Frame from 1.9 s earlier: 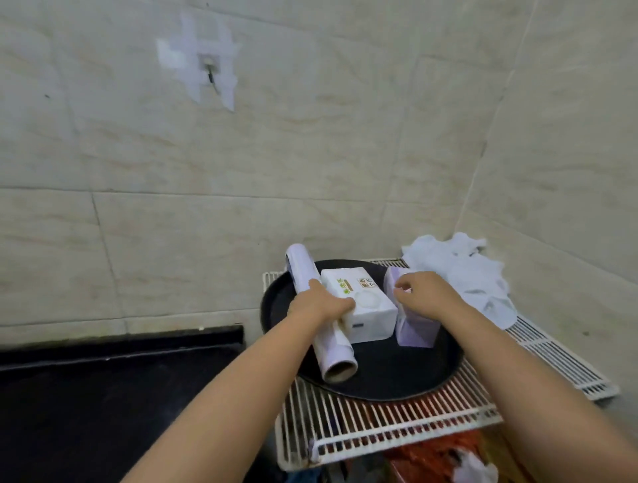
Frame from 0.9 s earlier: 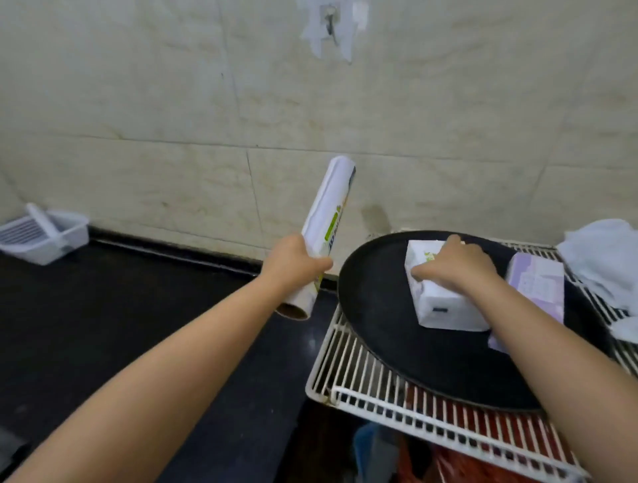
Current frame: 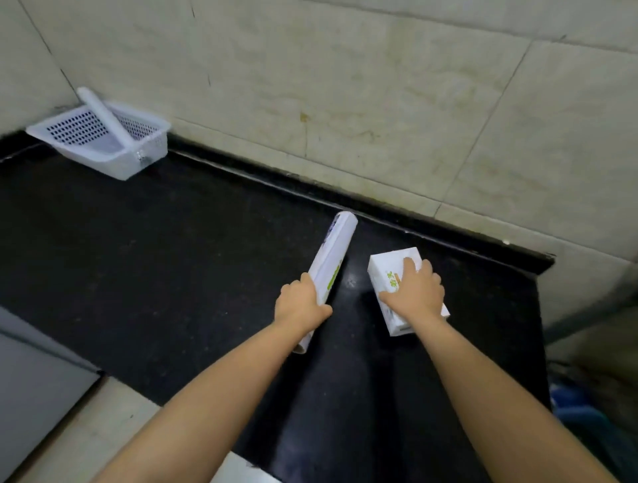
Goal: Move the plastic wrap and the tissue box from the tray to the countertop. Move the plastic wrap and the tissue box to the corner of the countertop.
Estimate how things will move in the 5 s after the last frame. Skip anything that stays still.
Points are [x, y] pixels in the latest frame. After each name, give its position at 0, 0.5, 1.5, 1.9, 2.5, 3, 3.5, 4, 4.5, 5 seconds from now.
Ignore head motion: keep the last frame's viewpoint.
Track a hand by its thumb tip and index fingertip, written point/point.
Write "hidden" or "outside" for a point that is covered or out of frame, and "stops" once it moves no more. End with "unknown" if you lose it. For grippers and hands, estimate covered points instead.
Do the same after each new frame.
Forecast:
thick plastic wrap roll: [322, 279] [326, 286] [326, 286] [326, 286] [326, 286] [326, 286] [327, 287] [324, 288] [259, 255] outside
printed paper sleeve of the plastic wrap: [323, 279] [324, 289] [323, 286] [323, 286] [323, 286] [323, 286] [324, 291] [325, 292] [260, 259] outside
white rectangular tissue pack: [404, 291] [400, 303] [406, 303] [406, 303] [406, 303] [406, 303] [399, 301] [398, 302] [336, 260] [9, 231]
purple and white carton: hidden hidden outside outside [371, 387] [375, 391] [375, 391] [375, 391] [375, 391] hidden
left hand: [325, 307]/[307, 290] [341, 313]/[317, 282] outside outside [295, 371]/[283, 339] [312, 334]/[307, 310] [329, 309]/[319, 289] [326, 312]/[313, 267] [252, 280]/[235, 270] outside
right hand: [378, 294]/[405, 264] [406, 297]/[420, 268] outside outside [373, 433]/[386, 377] [401, 366]/[402, 365] [377, 310]/[413, 284] [378, 309]/[414, 280] [319, 270]/[349, 236] outside/[15, 201]

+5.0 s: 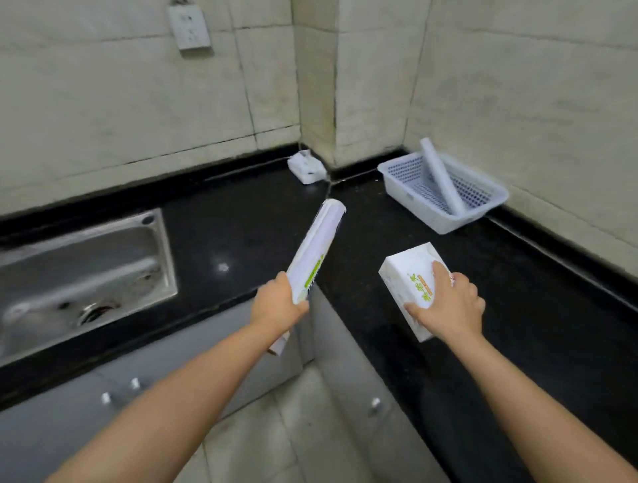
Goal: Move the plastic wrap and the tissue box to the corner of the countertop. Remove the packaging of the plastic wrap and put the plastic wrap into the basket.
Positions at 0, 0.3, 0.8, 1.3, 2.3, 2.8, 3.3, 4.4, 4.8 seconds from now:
thick plastic wrap roll: [306, 269] [221, 243] [210, 210] [216, 212] [377, 256] [390, 248] [386, 252] [424, 171] [430, 178]
printed paper sleeve of the plastic wrap: [306, 273] [224, 247] [211, 217] [219, 223] [381, 276] [381, 267] [374, 281] [406, 275] [406, 275]
white rectangular tissue pack: [419, 289] [317, 239] [280, 189] [269, 180] stops
left hand: [303, 299]/[285, 286] [222, 262]/[203, 256] [213, 216]/[198, 216] [216, 218]/[206, 214] [349, 252]/[368, 241] [348, 232]/[358, 222] [344, 230]/[348, 229] [382, 178]/[391, 170] [499, 217]/[507, 208]
right hand: [404, 302]/[434, 263] [306, 249]/[326, 216] [271, 192]/[284, 175] [262, 178]/[270, 167] [389, 257]/[389, 263] [395, 241]/[399, 240] [383, 256]/[391, 240] [428, 190]/[437, 184] [541, 240]/[579, 234]

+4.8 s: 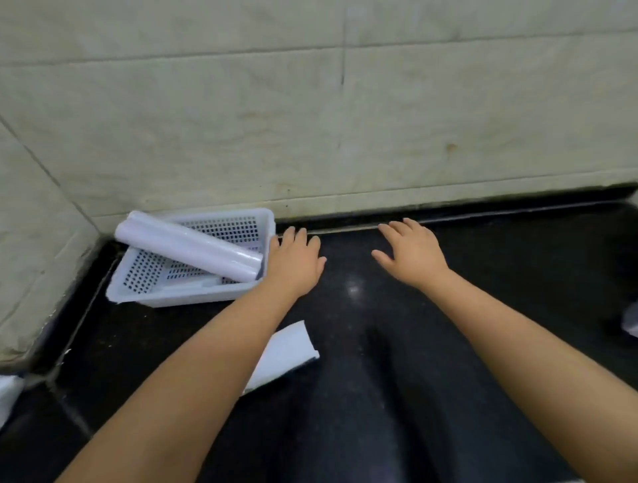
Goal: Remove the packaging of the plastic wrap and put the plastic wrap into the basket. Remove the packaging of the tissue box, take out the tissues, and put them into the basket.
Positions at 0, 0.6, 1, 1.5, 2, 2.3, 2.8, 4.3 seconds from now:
purple and white carton: [631, 319] outside outside outside [630, 430] outside outside [189, 462]
left hand: [321, 254]/[312, 236] outside outside outside outside/[546, 442] outside outside outside/[163, 454]
right hand: [371, 249]/[380, 221] outside outside outside [618, 413]/[551, 360] outside/[443, 472] outside/[289, 432] [223, 432]/[226, 425]

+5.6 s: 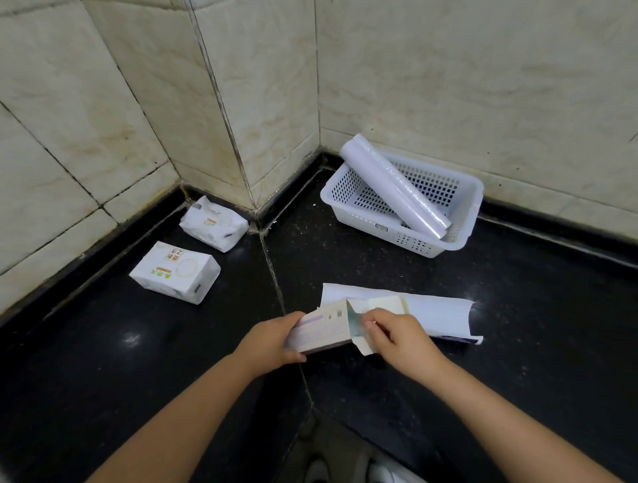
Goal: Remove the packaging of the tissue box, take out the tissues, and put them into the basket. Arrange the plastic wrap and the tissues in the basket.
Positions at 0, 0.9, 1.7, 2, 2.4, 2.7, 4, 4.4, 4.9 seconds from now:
white rectangular tissue pack: [175, 272] [175, 272] [175, 272] [175, 272] [175, 272] [175, 272] [208, 226] [213, 219] [213, 219]
purple and white carton: [321, 329] [328, 330] [342, 331] [344, 360] [343, 367] stops
crumpled white tissue pack: [213, 224] [213, 224] [213, 224] [213, 224] [213, 224] [213, 224] [229, 206] [166, 238] [182, 252]
folded clear bags with blue strip: [355, 322] hidden [441, 313] [432, 228] [386, 220] [389, 219] [375, 211] stops
left hand: [308, 355]/[309, 316] [312, 346]/[315, 310] [308, 342]/[317, 312] [334, 330]/[340, 297] [313, 280]/[311, 263] [294, 276]/[291, 263] [220, 246]/[200, 214] [131, 261]/[121, 242] [145, 273]/[137, 258]
right hand: [363, 321]/[353, 327] [354, 329]/[357, 334] [491, 323]/[483, 325] [462, 238]/[462, 241] [408, 214]/[404, 214] [416, 225]/[421, 217] [254, 222]/[251, 218] [205, 268]/[194, 258] [196, 265]/[196, 260]

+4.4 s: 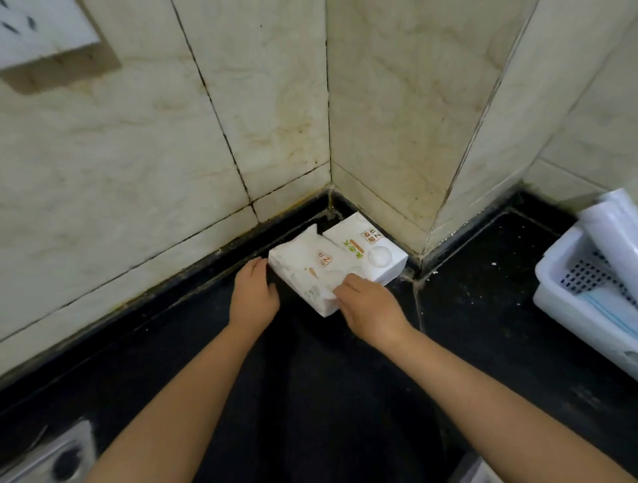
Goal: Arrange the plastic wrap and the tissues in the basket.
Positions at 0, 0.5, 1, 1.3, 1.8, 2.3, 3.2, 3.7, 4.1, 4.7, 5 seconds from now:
folded clear bags with blue strip: [611, 312] [611, 312] [611, 312] [611, 312] [604, 314] [612, 321] outside outside outside outside outside
left hand: [270, 284]/[264, 256] [280, 302]/[273, 278] [496, 308]/[496, 293] [632, 322]/[626, 306] [573, 293]/[556, 286] [560, 297]/[564, 288] [633, 360]/[588, 335] [604, 342]/[614, 341] [564, 298]/[557, 255] [615, 300]/[601, 299] [585, 310]/[602, 301]
right hand: [355, 328]/[349, 317] [338, 311]/[335, 299] outside/[629, 327] outside [617, 342]/[617, 316] [624, 351]/[614, 338] outside outside [569, 313]/[561, 302] outside outside

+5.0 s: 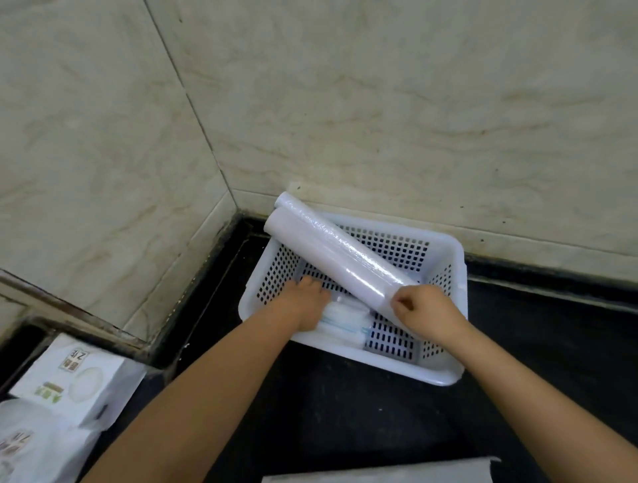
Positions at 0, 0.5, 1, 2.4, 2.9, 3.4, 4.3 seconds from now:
thick plastic wrap roll: [341, 269] [350, 266] [392, 220] [351, 241] stops
folded clear bags with blue strip: [341, 336] [341, 336] [341, 336] [341, 336] [341, 336] [288, 312] [311, 321]
small folded clear bags with blue strip: [344, 315] [329, 293] [329, 293] [329, 293] [312, 287] [317, 289] [307, 284]
thin plastic wrap roll: [351, 245] [351, 245] [350, 256] [332, 264] [346, 266] stops
left hand: [309, 308]/[326, 288] [269, 263]/[270, 255] [309, 240]/[325, 212] [282, 287]/[301, 263] [289, 242]/[296, 221] [276, 241]/[272, 215] [271, 258]/[270, 226]
right hand: [392, 300]/[392, 307] [357, 297]/[366, 261] [406, 250]/[412, 219] [385, 262]/[370, 222] [341, 302]/[328, 281] [318, 328]/[324, 303] [308, 291]/[323, 286]

